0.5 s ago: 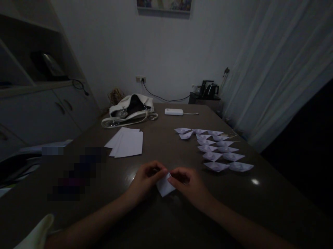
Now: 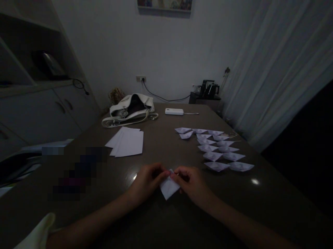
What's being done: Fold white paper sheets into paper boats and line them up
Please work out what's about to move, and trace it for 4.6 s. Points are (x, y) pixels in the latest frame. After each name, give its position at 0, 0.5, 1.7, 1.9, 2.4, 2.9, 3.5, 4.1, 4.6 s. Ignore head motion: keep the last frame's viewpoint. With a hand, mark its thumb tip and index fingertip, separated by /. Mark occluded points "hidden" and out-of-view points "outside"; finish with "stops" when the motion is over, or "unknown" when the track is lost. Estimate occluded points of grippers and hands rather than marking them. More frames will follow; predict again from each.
white paper folded into a boat: (169, 185) (172, 181) (171, 177) (173, 182) (170, 172) (171, 171) (169, 169) stops
left hand: (170, 172)/(167, 179) (170, 172)/(162, 184) (174, 179)/(169, 196) (171, 175)/(166, 198) (168, 168)/(167, 170) (169, 168)/(165, 166) (164, 176)/(172, 170) (171, 173)/(171, 166) (170, 170)/(168, 165)
right hand: (169, 174)/(171, 181) (174, 170)/(177, 178) (174, 169)/(177, 175) (172, 172)/(177, 180) (172, 171)/(172, 177) (175, 169)/(175, 164) (173, 171)/(175, 171) (174, 168)/(176, 168) (177, 165)/(177, 162)

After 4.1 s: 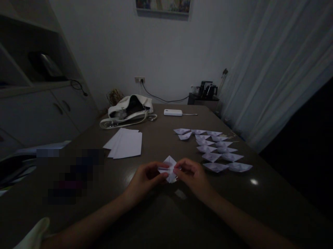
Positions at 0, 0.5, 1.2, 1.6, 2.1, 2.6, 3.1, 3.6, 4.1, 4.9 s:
white paper folded into a boat: (170, 169) (170, 169) (168, 171) (169, 168) (169, 168) (172, 164) (172, 165) (169, 172) (167, 179) (170, 176)
left hand: (170, 174)/(170, 167) (169, 172)/(167, 167) (171, 173)/(168, 179) (166, 169)/(164, 178) (168, 171)/(169, 167) (166, 168)/(163, 167) (167, 169)/(164, 165) (170, 170)/(167, 175) (171, 175)/(165, 181) (172, 183)/(169, 175)
right hand: (173, 170)/(175, 170) (176, 166)/(176, 163) (176, 167)/(175, 162) (175, 165)/(177, 171) (175, 168)/(172, 167) (176, 168)/(177, 172) (177, 167)/(182, 170) (174, 170)/(177, 169) (169, 176)/(170, 180) (171, 174)/(173, 182)

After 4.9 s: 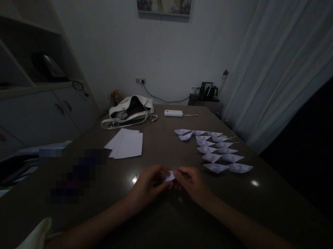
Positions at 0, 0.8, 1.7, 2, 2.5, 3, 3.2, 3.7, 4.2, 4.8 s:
white paper folded into a boat: (170, 176) (175, 180) (170, 178) (169, 178) (171, 183) (169, 166) (168, 164) (166, 174) (168, 171) (170, 175)
left hand: (173, 183)/(170, 175) (173, 183)/(173, 175) (172, 178)/(169, 179) (172, 177)/(165, 182) (170, 180)/(170, 187) (159, 161)/(159, 164) (158, 158)/(155, 161) (167, 177)/(167, 171) (166, 170)/(161, 171) (170, 177)/(165, 176)
right hand: (171, 174)/(173, 182) (176, 179)/(175, 172) (169, 176)/(175, 182) (169, 175)/(175, 182) (172, 179)/(171, 181) (181, 163)/(180, 165) (181, 162)/(182, 164) (176, 171)/(177, 174) (178, 167)/(180, 170) (171, 175)/(175, 182)

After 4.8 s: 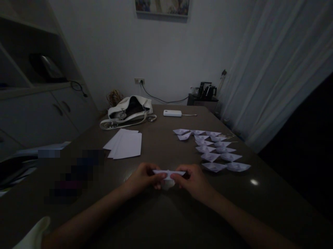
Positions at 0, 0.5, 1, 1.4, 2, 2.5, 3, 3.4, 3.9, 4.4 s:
white paper folded into a boat: (169, 174) (170, 179) (167, 173) (168, 176) (167, 179) (166, 186) (169, 179) (169, 177) (170, 179) (168, 175)
left hand: (168, 176)/(164, 176) (168, 182)/(166, 184) (170, 177)/(170, 179) (170, 174)/(171, 174) (170, 177)/(168, 175) (172, 184)/(169, 184) (169, 176)/(167, 180) (171, 176)/(168, 177) (172, 179)/(170, 181) (172, 176)/(172, 175)
right hand: (170, 174)/(174, 182) (171, 179)/(170, 182) (172, 171)/(171, 170) (173, 170)/(172, 168) (170, 175)/(170, 165) (168, 182)/(168, 169) (173, 173)/(176, 173) (171, 178)/(168, 172) (172, 177)/(169, 179) (175, 173)/(169, 168)

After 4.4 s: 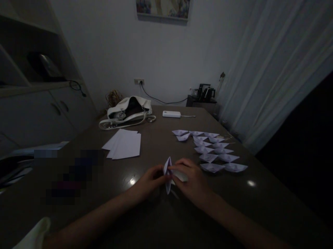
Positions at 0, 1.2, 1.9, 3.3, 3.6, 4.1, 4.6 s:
white paper folded into a boat: (168, 175) (185, 134) (183, 137) (182, 133) stops
left hand: (172, 177)/(171, 175) (182, 142)/(183, 143) (178, 144)/(184, 147) (180, 133)/(182, 132) (179, 134)/(180, 132) (180, 130)/(182, 132) (180, 133)/(183, 135)
right hand: (174, 174)/(169, 169) (192, 133)/(189, 133) (189, 133)/(188, 134) (183, 131)/(183, 132) (183, 131)/(184, 131) (181, 133)/(182, 131) (181, 133)/(184, 134)

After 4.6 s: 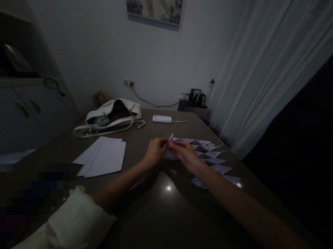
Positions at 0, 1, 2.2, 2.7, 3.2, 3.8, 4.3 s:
right hand: (170, 143)/(174, 144) (173, 146)/(174, 141) (179, 143)/(177, 139) (178, 142)/(179, 138) (178, 143)/(178, 137) (181, 137)/(181, 138) (177, 141)/(179, 136)

